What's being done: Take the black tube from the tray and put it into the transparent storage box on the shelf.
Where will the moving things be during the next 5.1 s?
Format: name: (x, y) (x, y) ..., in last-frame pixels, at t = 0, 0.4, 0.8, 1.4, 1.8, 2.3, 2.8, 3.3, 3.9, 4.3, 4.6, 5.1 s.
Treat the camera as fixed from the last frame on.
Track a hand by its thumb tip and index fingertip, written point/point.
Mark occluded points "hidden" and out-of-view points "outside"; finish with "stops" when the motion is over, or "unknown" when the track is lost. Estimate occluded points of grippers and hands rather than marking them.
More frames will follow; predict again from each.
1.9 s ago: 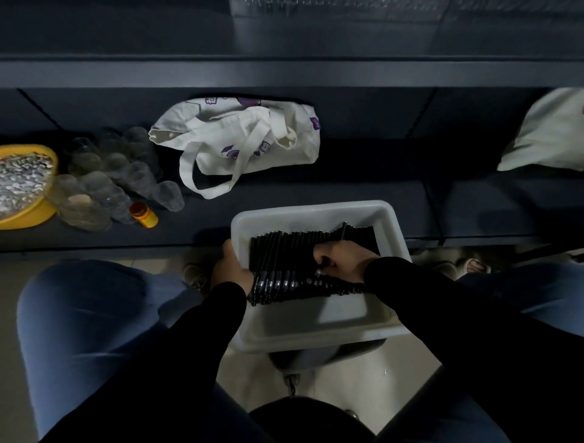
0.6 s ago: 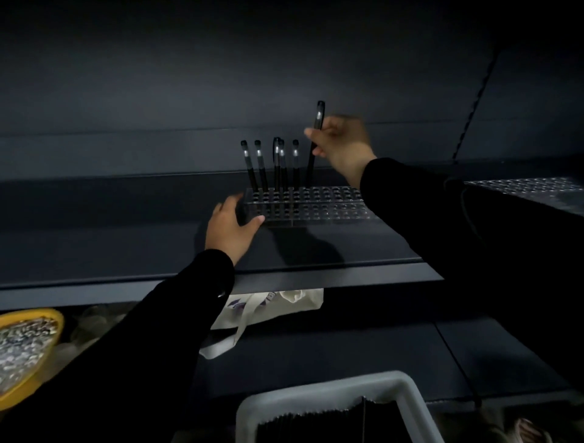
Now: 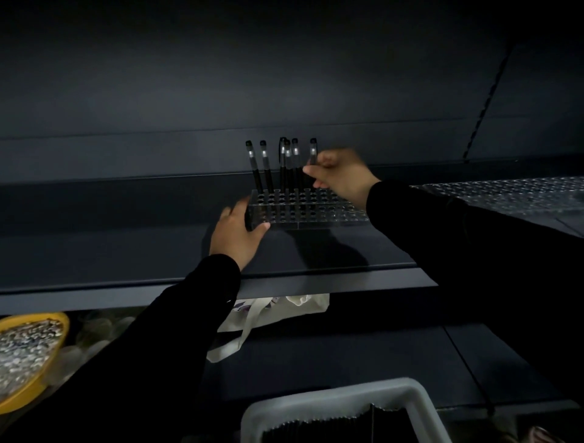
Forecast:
black pen: hidden hidden hidden outside (352, 432) (368, 274) (341, 143) (328, 141) (325, 173) stops
left hand: (266, 221)/(250, 194) (260, 286)/(254, 258) outside/(238, 417) outside outside (256, 342)/(251, 318) (270, 219)/(246, 204) (270, 219)/(259, 215) (263, 222)/(254, 216) (267, 379)/(256, 355) outside outside
right hand: (306, 168)/(311, 173) (337, 262)/(343, 250) (347, 424)/(345, 405) outside outside/(346, 441) (369, 260)/(375, 256) (348, 124)/(349, 119) (332, 123)/(327, 121) (323, 170)/(324, 168) (358, 306)/(359, 294) outside outside

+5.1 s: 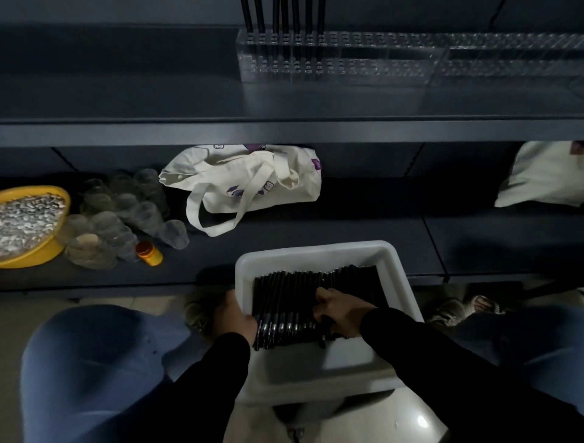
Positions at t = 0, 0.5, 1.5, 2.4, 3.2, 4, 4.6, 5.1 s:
black pen: (322, 315) (327, 313) (345, 212) outside (340, 6) stops
black pen: hidden hidden hidden hidden hidden hidden (350, 300) (338, 268)
left hand: (245, 318)/(239, 298) (243, 317)/(237, 298) (251, 254)/(235, 230) (257, 68)/(238, 66) (254, 76)/(239, 72) (248, 314)/(250, 303) (243, 314)/(246, 301) (248, 303)/(236, 293)
right hand: (334, 322)/(322, 318) (337, 316)/(330, 315) (334, 211)/(340, 203) outside outside (364, 302)/(352, 295) (346, 295)/(343, 302) (345, 272)/(343, 271)

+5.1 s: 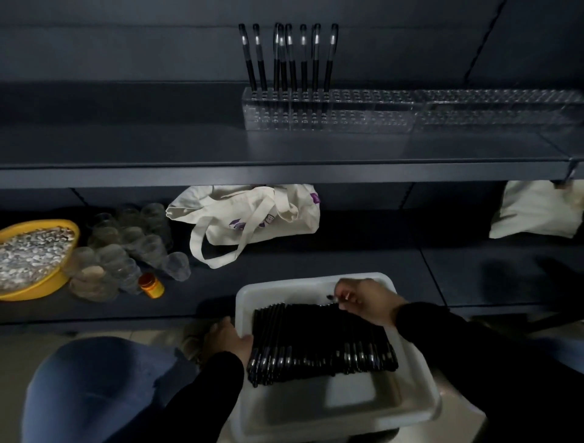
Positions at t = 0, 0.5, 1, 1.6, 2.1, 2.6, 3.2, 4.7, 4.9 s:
black pen: (336, 301) (359, 69) (349, 42) (337, 70) stops
black pen: hidden hidden hidden hidden hidden hidden (338, 337) (361, 42) (349, 69)
left hand: (248, 336)/(235, 325) (248, 139)/(229, 119) (264, 122)/(245, 122) (261, 127)/(246, 128) (251, 270)/(235, 249) (248, 347)/(245, 338) (244, 348)/(241, 338) (261, 120)/(244, 121) (259, 118)/(245, 120)
right hand: (342, 304)/(340, 304) (359, 52)/(373, 41) (350, 28)/(360, 16) (335, 64)/(342, 55) (351, 178)/(355, 162) (355, 332)/(343, 320) (338, 338)/(337, 339) (361, 18)/(358, 26) (346, 52)/(348, 64)

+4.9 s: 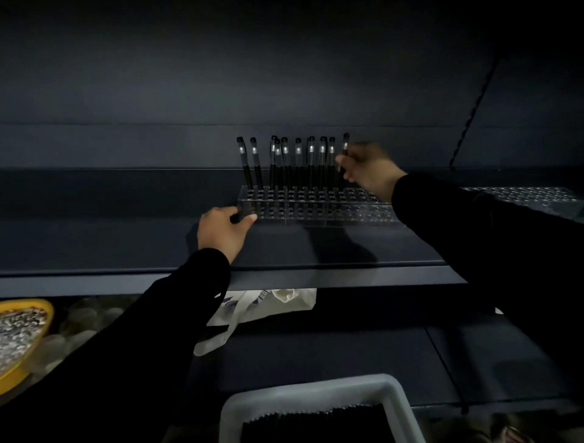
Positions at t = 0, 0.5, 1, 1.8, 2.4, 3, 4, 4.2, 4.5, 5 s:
black pen: hidden hidden hidden outside (350, 352) (373, 137) (351, 173) stops
left hand: (254, 213)/(240, 212) (254, 218)/(240, 214) (235, 415)/(218, 373) outside (233, 389)/(216, 358) (264, 216)/(245, 219) (253, 212)/(240, 219) (251, 264)/(241, 251) (237, 409)/(220, 370) outside
right hand: (339, 157)/(342, 167) (338, 171)/(342, 173) (350, 398)/(337, 378) outside (353, 344)/(346, 338) (384, 120)/(381, 114) (357, 176)/(359, 169) (359, 218)/(360, 206) (343, 356)/(340, 340) outside

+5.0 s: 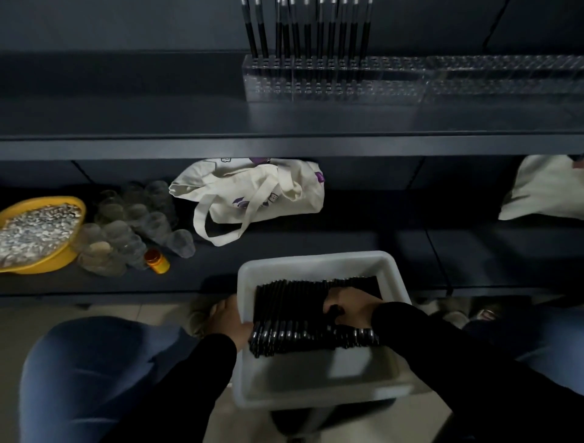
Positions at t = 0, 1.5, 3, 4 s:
black pen: (332, 316) outside (377, 42) (377, 42)
left hand: (250, 321)/(240, 300) (257, 90)/(235, 73) (262, 189)/(247, 159) (248, 311)/(238, 297)
right hand: (337, 315)/(324, 310) outside (357, 195)/(363, 179) (338, 315)/(333, 316)

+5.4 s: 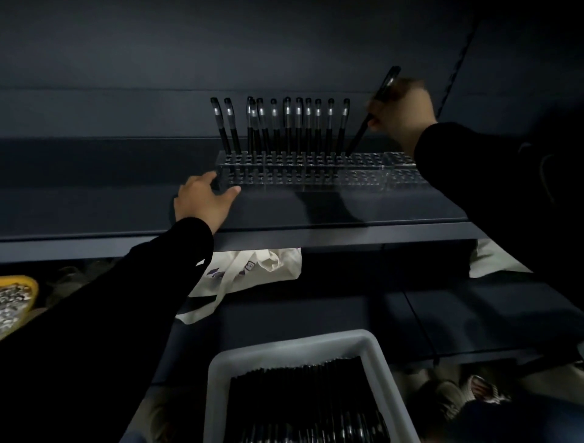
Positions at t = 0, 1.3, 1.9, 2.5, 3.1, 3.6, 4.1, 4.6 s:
black pen: (372, 111) (352, 138) stops
black pen: hidden hidden hidden (340, 409) (328, 383) (344, 225) (384, 101) (372, 110)
left hand: (236, 185)/(213, 173) (237, 203)/(214, 187) (230, 422)/(207, 405) (224, 431)/(220, 418) (230, 419)/(219, 417) (234, 282)/(232, 274) (237, 188)/(214, 178) (234, 181)/(215, 179)
right hand: (367, 104)/(374, 104) (353, 160)/(362, 155) (341, 393)/(330, 386) (338, 407)/(336, 411) (324, 395)/(327, 393) (343, 209)/(355, 212) (382, 81)/(396, 88) (369, 98)/(381, 96)

